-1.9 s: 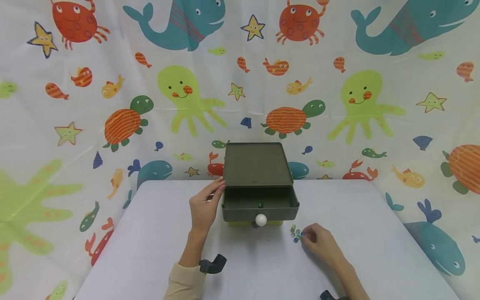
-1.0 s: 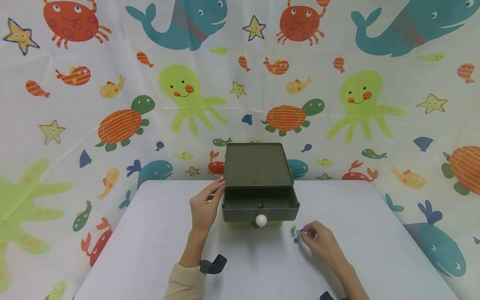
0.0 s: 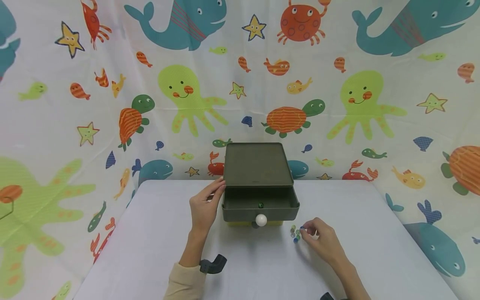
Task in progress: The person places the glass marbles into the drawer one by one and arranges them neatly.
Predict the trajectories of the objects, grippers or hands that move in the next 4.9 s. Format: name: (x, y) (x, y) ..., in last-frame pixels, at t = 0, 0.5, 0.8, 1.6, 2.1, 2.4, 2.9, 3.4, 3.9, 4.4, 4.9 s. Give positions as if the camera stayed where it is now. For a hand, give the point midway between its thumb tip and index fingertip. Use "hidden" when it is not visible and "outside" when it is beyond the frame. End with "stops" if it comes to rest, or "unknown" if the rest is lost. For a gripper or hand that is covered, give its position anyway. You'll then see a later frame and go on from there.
dark blue glass marble: (302, 229) (303, 228) (303, 227) (306, 227) (307, 226) (308, 224) (309, 220) (305, 214) (300, 207) (292, 201) (282, 200)
right hand: (300, 232) (300, 230) (300, 229) (304, 230) (304, 228) (305, 228) (305, 224) (301, 217) (296, 211) (288, 206) (280, 205)

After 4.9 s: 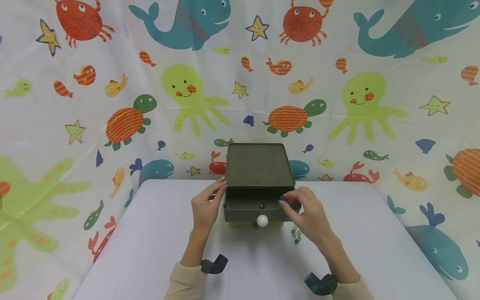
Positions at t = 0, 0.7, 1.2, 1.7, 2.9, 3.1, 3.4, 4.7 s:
right hand: (279, 203) (269, 205) (269, 204) (274, 202) (288, 200) (290, 200) (293, 199) (303, 203)

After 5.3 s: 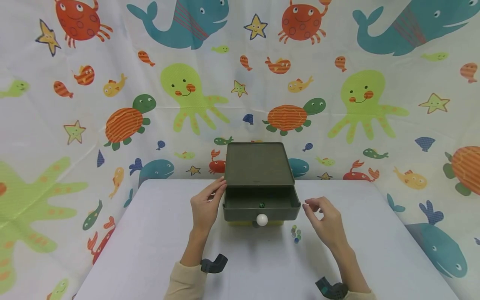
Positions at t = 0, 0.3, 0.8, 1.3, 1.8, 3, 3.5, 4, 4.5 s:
right hand: (301, 206) (300, 208) (299, 212) (298, 215) (299, 221) (297, 231) stops

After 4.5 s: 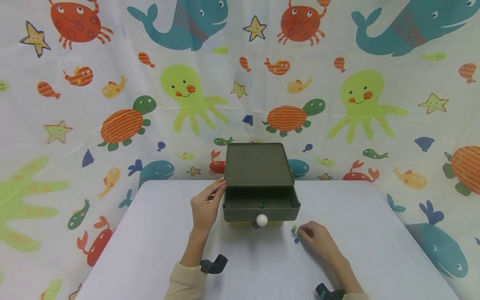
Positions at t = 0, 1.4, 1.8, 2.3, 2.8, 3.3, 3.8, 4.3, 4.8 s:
pale green glass marble: (298, 232) (297, 224) (299, 221) (300, 218) (301, 215) (302, 211) (303, 207) (300, 202) (292, 198)
right hand: (296, 233) (296, 225) (298, 222) (299, 220) (299, 217) (301, 213) (302, 209) (299, 203) (291, 200)

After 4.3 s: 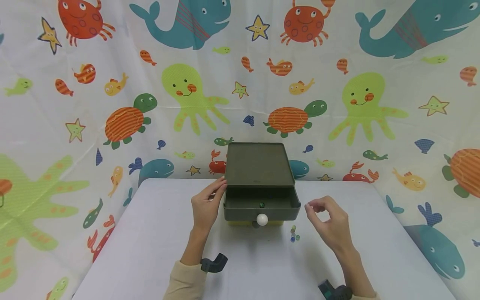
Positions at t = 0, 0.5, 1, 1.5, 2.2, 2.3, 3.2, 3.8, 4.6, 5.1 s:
pale green glass marble: (307, 206) (299, 202) (287, 199) (276, 197) (270, 196) (270, 196) hidden hidden hidden hidden
right hand: (305, 207) (297, 204) (285, 201) (274, 201) (268, 200) (267, 200) (274, 199) (282, 199) (292, 199) (298, 199)

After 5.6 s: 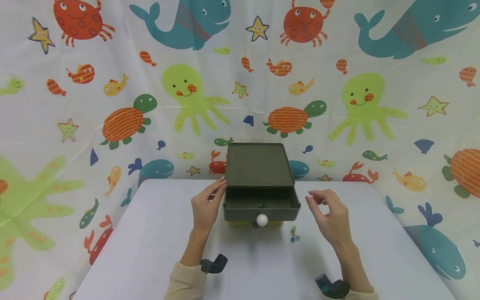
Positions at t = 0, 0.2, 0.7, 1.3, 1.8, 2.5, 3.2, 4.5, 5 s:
right hand: (305, 197) (306, 198) (306, 200) (304, 205) (303, 208) (305, 216) (300, 223) (297, 233) (296, 234)

